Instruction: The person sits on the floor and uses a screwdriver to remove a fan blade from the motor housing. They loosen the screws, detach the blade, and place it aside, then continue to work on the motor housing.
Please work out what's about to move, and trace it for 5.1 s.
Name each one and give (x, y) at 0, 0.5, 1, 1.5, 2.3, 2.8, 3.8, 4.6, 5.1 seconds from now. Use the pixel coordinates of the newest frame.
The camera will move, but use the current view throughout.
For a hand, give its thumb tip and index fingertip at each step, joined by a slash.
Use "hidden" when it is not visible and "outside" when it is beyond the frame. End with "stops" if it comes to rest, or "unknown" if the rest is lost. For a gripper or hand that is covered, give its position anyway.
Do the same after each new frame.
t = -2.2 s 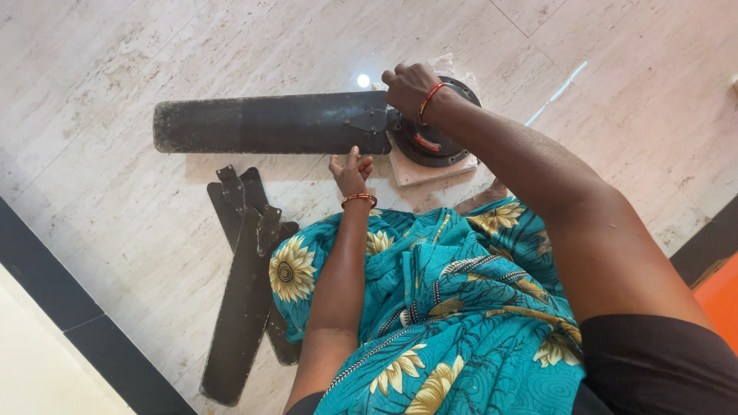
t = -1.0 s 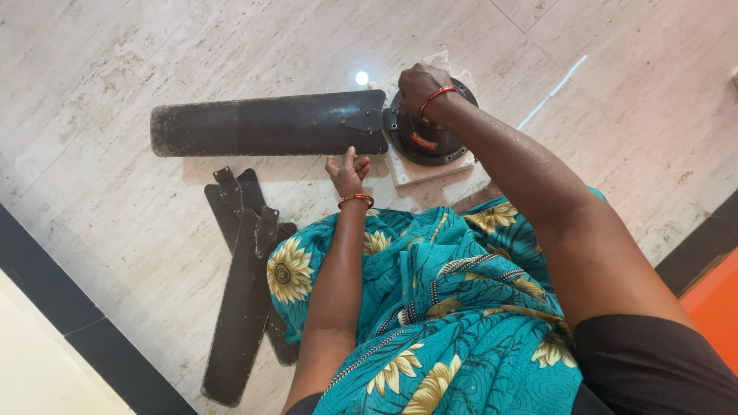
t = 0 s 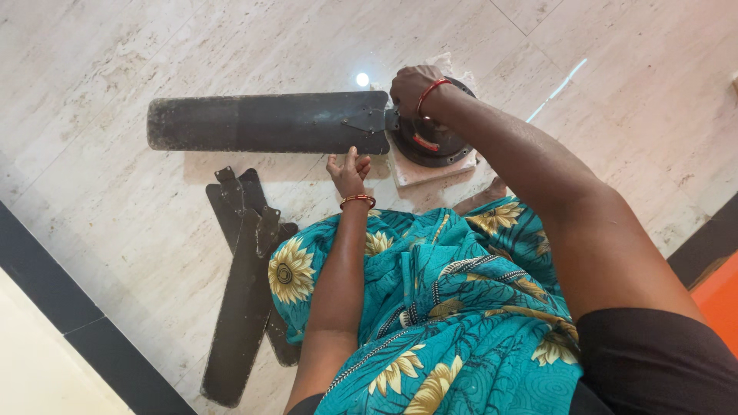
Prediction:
right hand: (407, 106)/(404, 105) (403, 109)/(395, 105) (405, 92)/(407, 91) (411, 100)/(407, 90) (403, 100)/(410, 99) (397, 101)/(407, 92) (416, 99)/(418, 97) stops

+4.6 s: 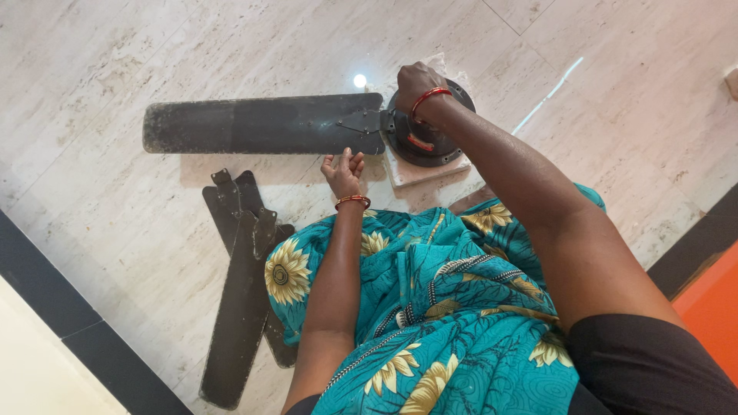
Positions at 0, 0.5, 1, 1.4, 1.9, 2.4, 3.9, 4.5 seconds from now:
right hand: (409, 98)/(410, 96) (409, 98)/(410, 96) (408, 98)/(409, 95) (405, 97)/(408, 93) (407, 98)/(410, 94) (407, 99)/(410, 95) (402, 112)/(406, 110) (404, 108)/(402, 105)

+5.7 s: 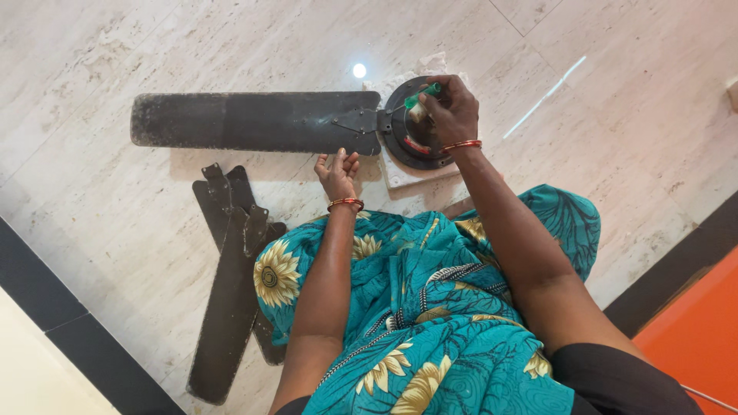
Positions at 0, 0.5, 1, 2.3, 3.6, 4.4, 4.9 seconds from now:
black fan blade: (256, 121) (257, 119) (259, 118) (291, 123) stops
green-handled screwdriver: (415, 99) (414, 97) (415, 99) (520, 159) (549, 133) (471, 188) (469, 184)
left hand: (341, 151)/(326, 152) (342, 150)/(326, 151) (343, 150)/(328, 151) (406, 175)/(395, 154) (433, 262)/(430, 253) (443, 222)/(418, 206) (419, 235)/(410, 227)
right hand: (423, 96)/(430, 82) (419, 94)/(426, 80) (419, 95)/(427, 81) (537, 152)/(548, 140) (574, 130)/(601, 115) (493, 178)/(494, 169) (490, 179)/(495, 168)

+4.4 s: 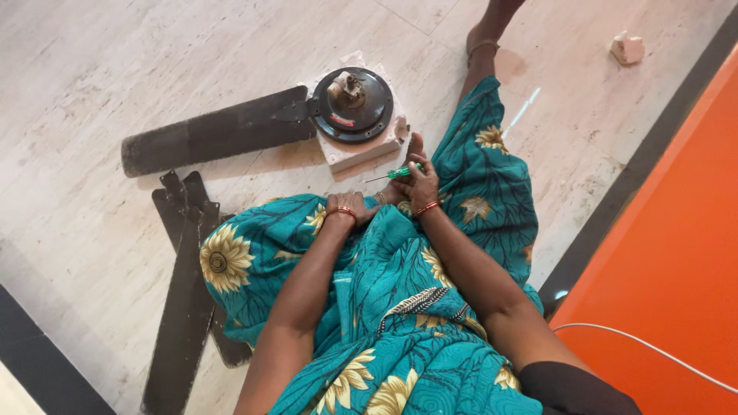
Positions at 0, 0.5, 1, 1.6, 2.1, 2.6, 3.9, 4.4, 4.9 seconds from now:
black fan blade: (219, 133) (219, 133) (219, 133) (196, 121) (188, 120) stops
green-handled screwdriver: (395, 174) (391, 169) (389, 171) (312, 67) (317, 68) (318, 71) (315, 70) (303, 73) (307, 88)
left hand: (377, 208)/(356, 199) (361, 226)/(354, 222) (238, 158)/(244, 162) (231, 143)/(239, 144) (246, 145)/(238, 143) stops
right hand: (411, 162)/(412, 155) (406, 161)/(411, 153) (401, 161)/(407, 154) (315, 58)/(325, 45) (320, 58)/(328, 46) (318, 59)/(330, 49) (314, 55)/(328, 50) (303, 62)/(298, 52) (308, 60)/(298, 48)

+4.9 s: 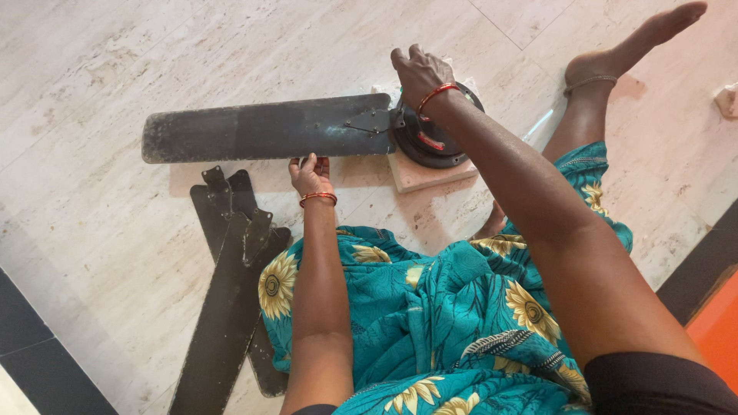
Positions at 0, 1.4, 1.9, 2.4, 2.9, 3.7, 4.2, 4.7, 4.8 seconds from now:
black fan blade: (269, 130) (272, 130) (272, 131) (272, 130) (272, 131) (273, 132) (272, 131) (286, 133) (288, 134)
green-handled screwdriver: (402, 107) hidden hidden hidden hidden hidden hidden (468, 184) (466, 213)
right hand: (411, 77)/(402, 63) (398, 83)/(406, 75) (404, 84)/(406, 74) (418, 91)/(412, 81) (418, 92)/(409, 88) (403, 93)/(407, 88) (408, 91)/(405, 94) (473, 185)/(477, 176) (469, 213)/(471, 204)

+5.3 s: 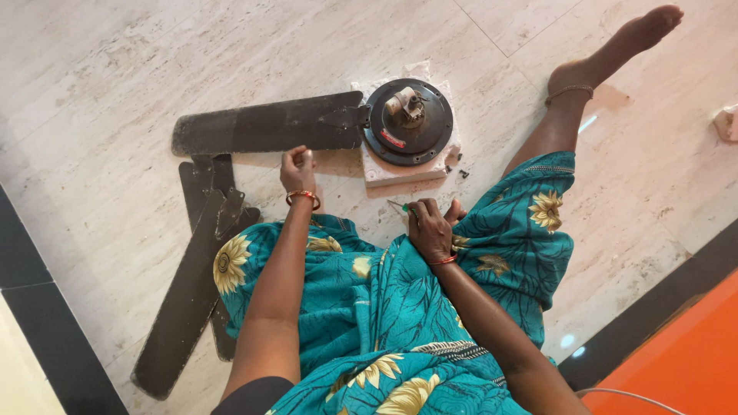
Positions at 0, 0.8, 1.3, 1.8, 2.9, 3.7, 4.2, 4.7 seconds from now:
small dark screw: hidden hidden hidden hidden (401, 144) (435, 162) (456, 173) (456, 173)
left hand: (308, 153)/(303, 151) (373, 102)/(367, 103) (368, 105)/(369, 102) (367, 107)/(370, 103) (401, 135)/(396, 135) (459, 179)/(461, 178) (429, 185)/(427, 179) (275, 157)/(275, 165)
right hand: (410, 213)/(410, 208) (413, 208)/(413, 206) (411, 208)/(412, 206) (412, 209)/(412, 206) (409, 211)/(409, 208) (399, 223)/(404, 213) (401, 214)/(404, 209) (396, 213)/(399, 211)

